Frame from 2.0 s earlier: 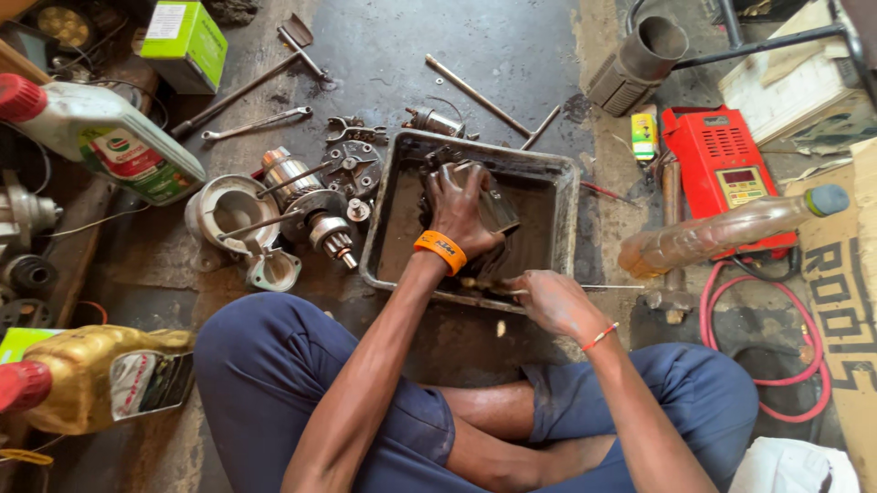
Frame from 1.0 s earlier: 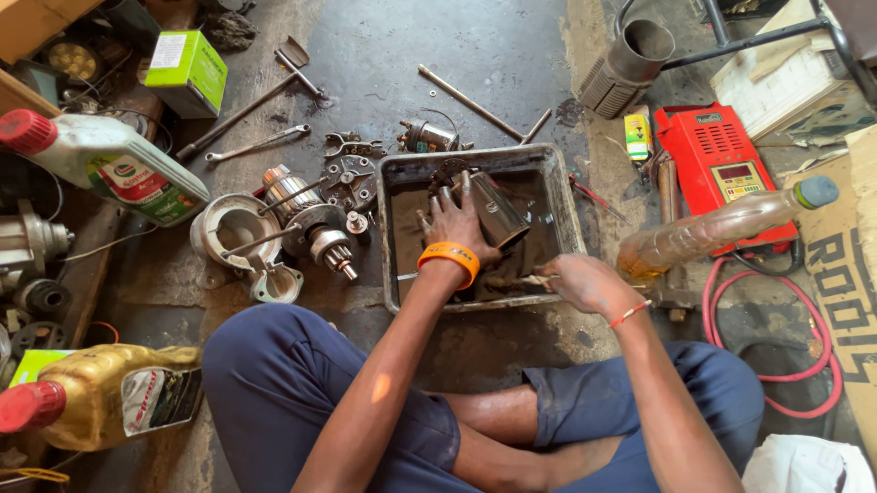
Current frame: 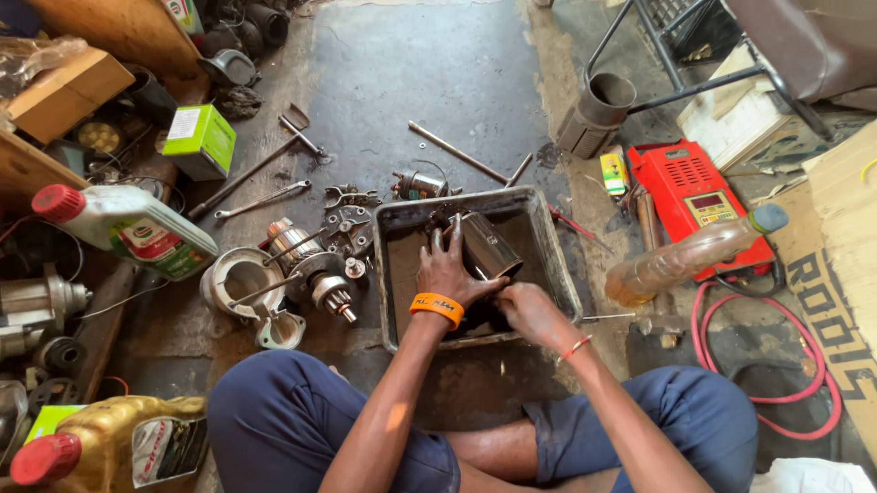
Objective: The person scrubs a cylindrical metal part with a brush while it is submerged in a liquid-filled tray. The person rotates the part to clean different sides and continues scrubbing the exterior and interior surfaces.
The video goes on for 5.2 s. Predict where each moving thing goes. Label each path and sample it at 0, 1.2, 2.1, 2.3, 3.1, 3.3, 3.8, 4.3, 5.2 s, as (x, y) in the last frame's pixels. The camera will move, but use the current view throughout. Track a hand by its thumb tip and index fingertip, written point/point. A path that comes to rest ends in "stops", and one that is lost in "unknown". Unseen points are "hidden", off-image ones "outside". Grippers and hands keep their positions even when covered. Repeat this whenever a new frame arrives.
small cleaning brush: (495, 300) (491, 295) (488, 286) (500, 289) (491, 283) (497, 288) (517, 296) (525, 295) (527, 294)
left hand: (504, 284)/(453, 213) (468, 263)/(449, 211) (468, 265)/(448, 216) (468, 262)/(446, 215) (471, 264)/(448, 214) (471, 264)/(448, 213) (477, 269)/(433, 210) (501, 293)/(447, 226) (499, 290)/(459, 210)
right hand: (509, 297)/(506, 294) (498, 300)/(492, 298) (496, 293)/(495, 302) (502, 298)/(499, 308) (498, 289)/(487, 278) (498, 296)/(492, 296) (540, 307)/(529, 294) (545, 309)/(533, 293) (537, 306)/(535, 303)

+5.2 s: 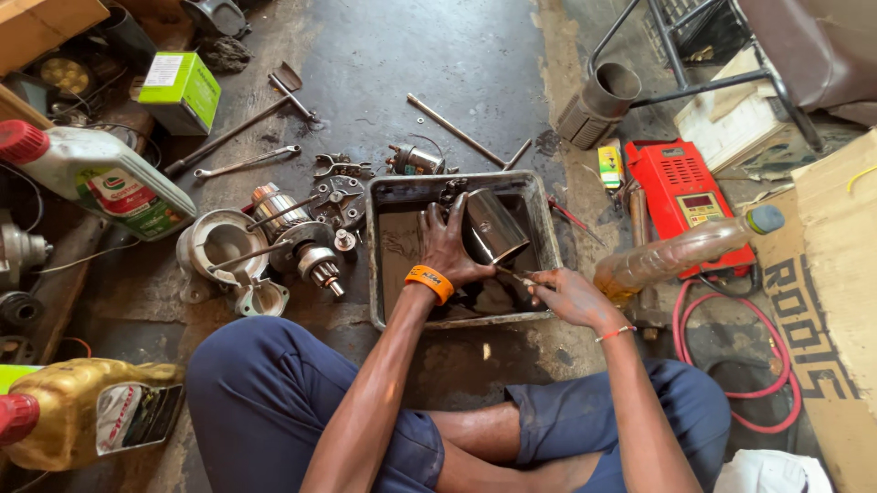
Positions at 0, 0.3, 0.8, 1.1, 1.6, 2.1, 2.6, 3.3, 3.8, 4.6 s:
small cleaning brush: (522, 279) (519, 283) (517, 279) (520, 299) (525, 283) (498, 275) (500, 272) (498, 274) (518, 269) (514, 281)
left hand: (495, 275)/(459, 191) (491, 274)/(470, 181) (480, 287)/(445, 201) (490, 279)/(458, 192) (495, 278)/(455, 199) (478, 283)/(455, 201) stops
right hand: (533, 291)/(529, 288) (531, 291)/(525, 286) (532, 290)/(527, 280) (540, 306)/(535, 297) (538, 293)/(527, 277) (509, 283)/(500, 277) (507, 285)/(502, 281) (513, 281)/(506, 277) (534, 286)/(516, 280) (537, 290)/(527, 280)

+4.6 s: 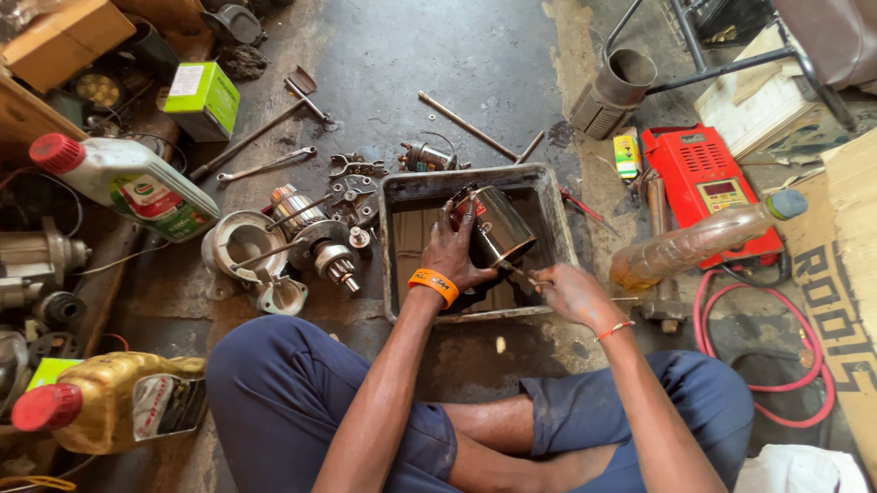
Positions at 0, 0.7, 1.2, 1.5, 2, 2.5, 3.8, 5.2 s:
dark cylindrical metal housing: (497, 226) (498, 224) (508, 221) (505, 222) (506, 220) (507, 227) (475, 229) (474, 234)
small cleaning brush: (525, 275) (545, 261) (537, 272) (528, 289) (528, 272) (534, 281) (512, 253) (515, 251)
left hand: (495, 275)/(474, 195) (504, 278)/(446, 204) (510, 266)/(466, 195) (508, 263)/(479, 190) (498, 274)/(480, 196) (520, 262)/(490, 189) (483, 237)/(454, 199) (484, 235)/(457, 202)
right hand: (548, 284)/(539, 274) (553, 278)/(543, 267) (547, 282)/(536, 270) (552, 293)/(535, 285) (546, 276)/(538, 271) (537, 287)/(532, 279) (528, 280)/(526, 271) (535, 279)/(546, 282)

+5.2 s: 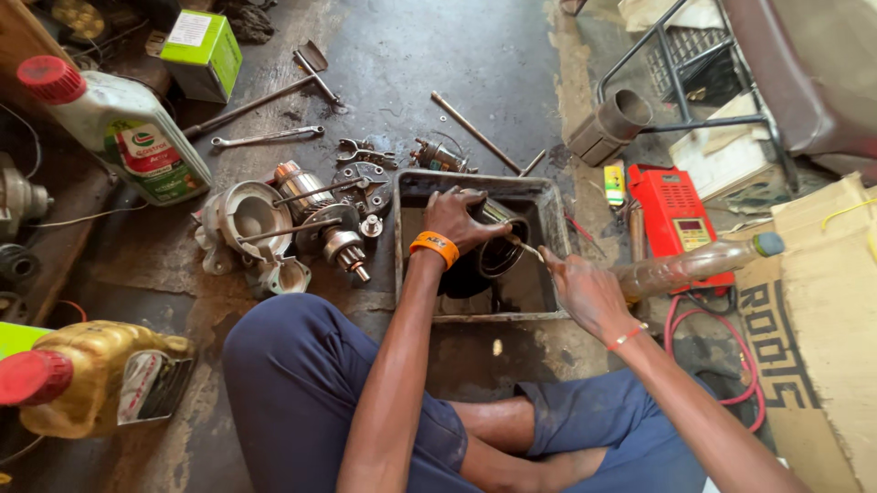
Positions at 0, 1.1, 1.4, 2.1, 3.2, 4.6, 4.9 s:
dark cylindrical metal housing: (496, 230) (495, 228) (491, 221) (495, 225) (501, 225) (519, 237) (525, 230)
small cleaning brush: (532, 251) (512, 268) hidden hidden (522, 279) (552, 302) (556, 298)
left hand: (510, 232)/(480, 197) (508, 238)/(486, 197) (509, 243)/(489, 197) (514, 256)/(499, 205) (523, 238)/(481, 181) (514, 288)/(461, 213) (520, 279)/(484, 203)
right hand: (550, 279)/(556, 283) (523, 281)/(524, 283) (504, 285)/(510, 283) (500, 279)/(502, 280) (528, 293)/(522, 277) (564, 323)/(562, 308) (564, 318)/(563, 306)

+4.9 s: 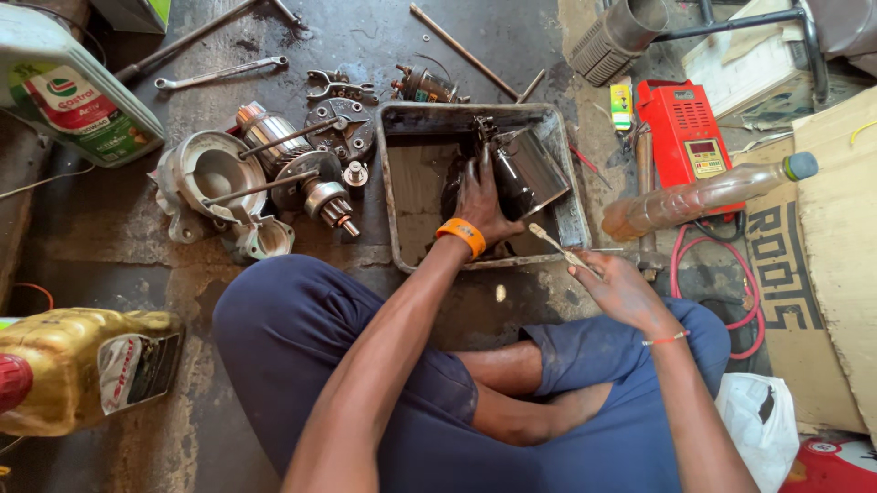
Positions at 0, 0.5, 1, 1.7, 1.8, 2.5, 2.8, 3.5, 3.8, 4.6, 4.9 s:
dark cylindrical metal housing: (526, 174) (508, 182) (510, 175) (510, 175) (509, 177) (513, 177) (523, 181) (528, 176) (527, 177) stops
small cleaning brush: (560, 248) (529, 247) (527, 229) hidden hidden hidden (549, 258) (532, 246) (555, 251) (539, 226) (513, 230)
left hand: (521, 228)/(480, 146) (520, 226)/(511, 135) (500, 219)/(512, 139) (498, 220)/(518, 140) (499, 221)/(518, 139) (506, 227)/(519, 143) (522, 225)/(505, 130) (513, 220)/(491, 135) stops
right hand: (570, 269)/(568, 255) (541, 254)/(537, 249) (531, 246)/(522, 233) (523, 247)/(522, 245) (524, 251)/(522, 251) (532, 247)/(531, 247) (558, 278)/(554, 261) (555, 256)/(550, 252) (582, 264)/(566, 247) (542, 244)/(534, 241) (532, 244)/(527, 244)

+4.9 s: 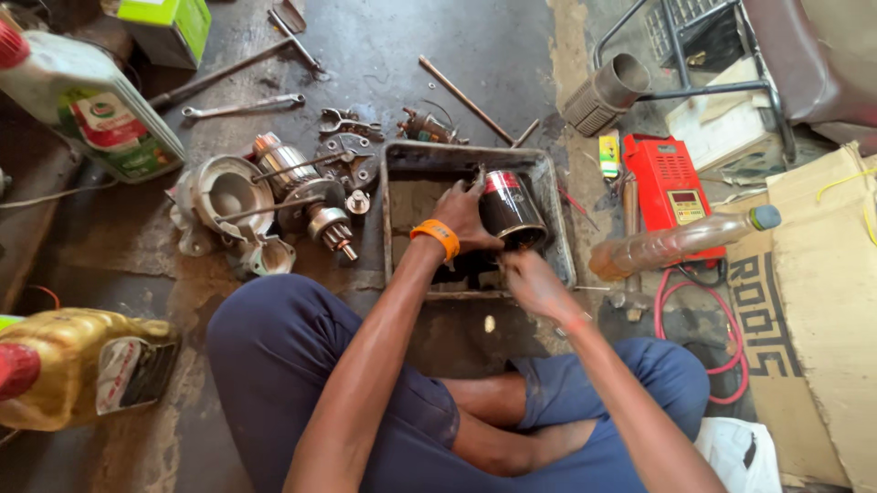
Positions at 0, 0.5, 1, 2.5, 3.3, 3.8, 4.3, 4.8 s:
small cleaning brush: (503, 259) (516, 248) (525, 259) (544, 269) (522, 274) (506, 261) (506, 263) (521, 257)
left hand: (502, 245)/(480, 167) (504, 247)/(481, 166) (501, 243)/(479, 163) (499, 258)/(488, 168) (505, 258)/(511, 179) (512, 225)/(484, 171) (512, 222)/(485, 172) (513, 230)/(492, 174)
right hand: (520, 273)/(515, 273) (520, 272)/(514, 266) (533, 275)/(523, 269) (562, 281)/(550, 269) (544, 286)/(542, 276) (515, 277)/(508, 275) (515, 270)/(510, 264) (535, 265)/(536, 260)

